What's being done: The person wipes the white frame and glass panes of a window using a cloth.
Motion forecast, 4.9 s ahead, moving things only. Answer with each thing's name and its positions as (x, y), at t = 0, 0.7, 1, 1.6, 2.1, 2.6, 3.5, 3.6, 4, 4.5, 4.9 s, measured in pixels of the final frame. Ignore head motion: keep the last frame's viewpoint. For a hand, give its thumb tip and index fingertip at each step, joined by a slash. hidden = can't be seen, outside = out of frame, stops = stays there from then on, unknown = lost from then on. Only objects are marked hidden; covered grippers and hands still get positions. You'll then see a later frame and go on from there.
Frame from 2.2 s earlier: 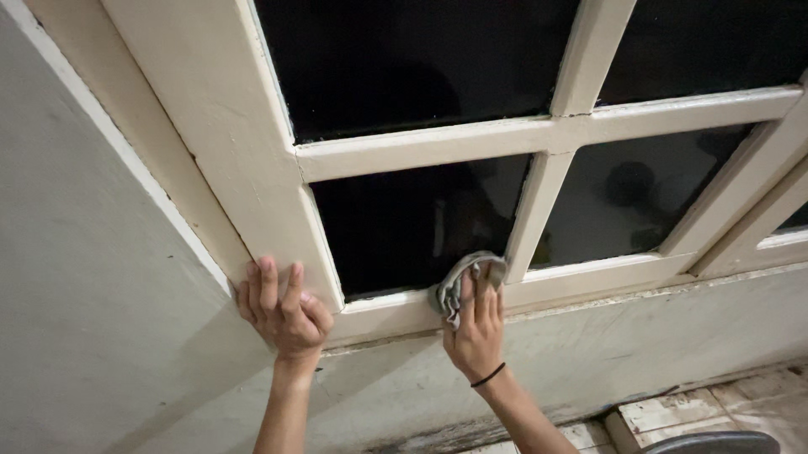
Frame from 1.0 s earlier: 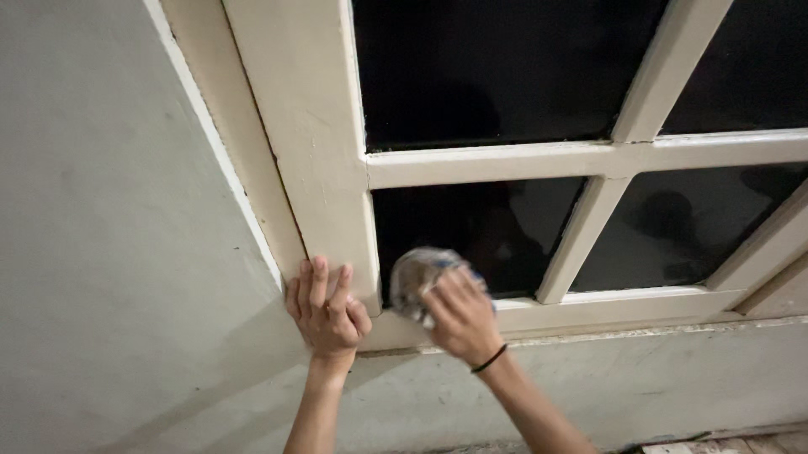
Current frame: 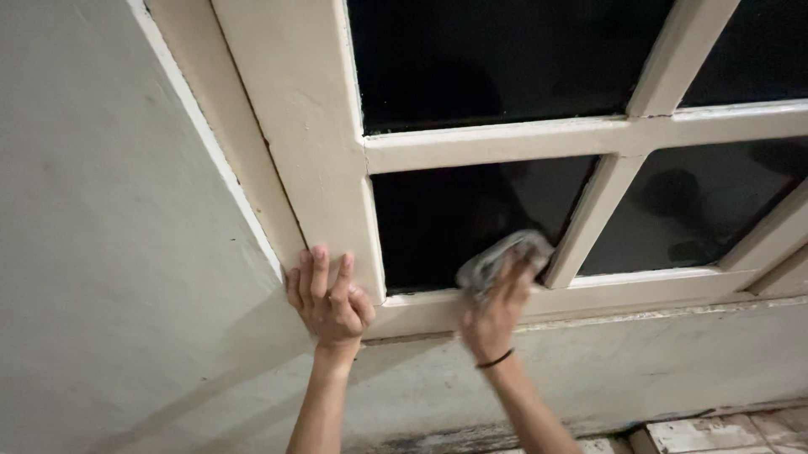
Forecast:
grey and blue cloth: (504, 264) (522, 301) (424, 308) (499, 301) (659, 254) (580, 194) (631, 179) (676, 172) (666, 178) (689, 176) (692, 175)
left hand: (344, 285)/(346, 253) (344, 284)/(344, 253) (344, 282)/(343, 255) (326, 291)/(319, 267) (437, 306)/(441, 288) (513, 240)/(522, 211) (495, 244)/(510, 212) stops
right hand: (473, 285)/(513, 250) (506, 319)/(511, 296) (414, 342)/(404, 320) (503, 326)/(496, 310) (635, 275)/(654, 242) (556, 225)/(581, 176) (592, 209)/(644, 159) (626, 195)/(693, 147) (625, 201)/(698, 145) (653, 208)/(721, 134) (657, 211)/(722, 134)

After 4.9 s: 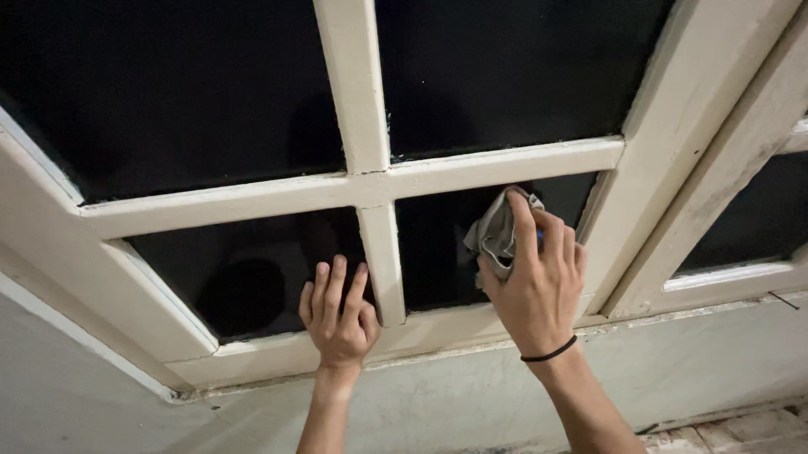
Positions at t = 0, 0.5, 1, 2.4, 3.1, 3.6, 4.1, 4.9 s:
grey and blue cloth: (504, 231) (500, 233) (530, 243) (445, 291) (450, 277) (494, 295) (402, 250) (505, 313)
left hand: (353, 296)/(363, 267) (352, 295)/(365, 266) (353, 296)/(367, 267) (350, 297)/(361, 265) (351, 296)/(361, 268) (350, 297)/(362, 268) (353, 307)/(341, 274) (349, 297)/(347, 273)
right hand: (487, 262)/(515, 197) (485, 259)/(510, 203) (484, 233)/(516, 205) (426, 324)/(418, 289) (435, 299)/(411, 273) (461, 319)/(472, 290) (367, 272)/(364, 230) (491, 342)/(487, 326)

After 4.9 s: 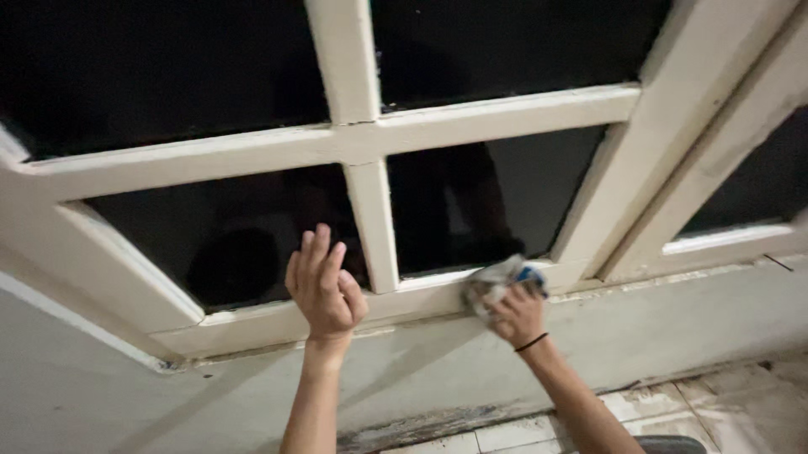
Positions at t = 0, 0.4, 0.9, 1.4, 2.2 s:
grey and blue cloth: (504, 285) (515, 274) (475, 279) (527, 276) (562, 212)
right hand: (488, 313)/(485, 298) (483, 292)/(493, 274) (461, 302)/(464, 294) (498, 282)/(511, 272) (525, 229)/(533, 200)

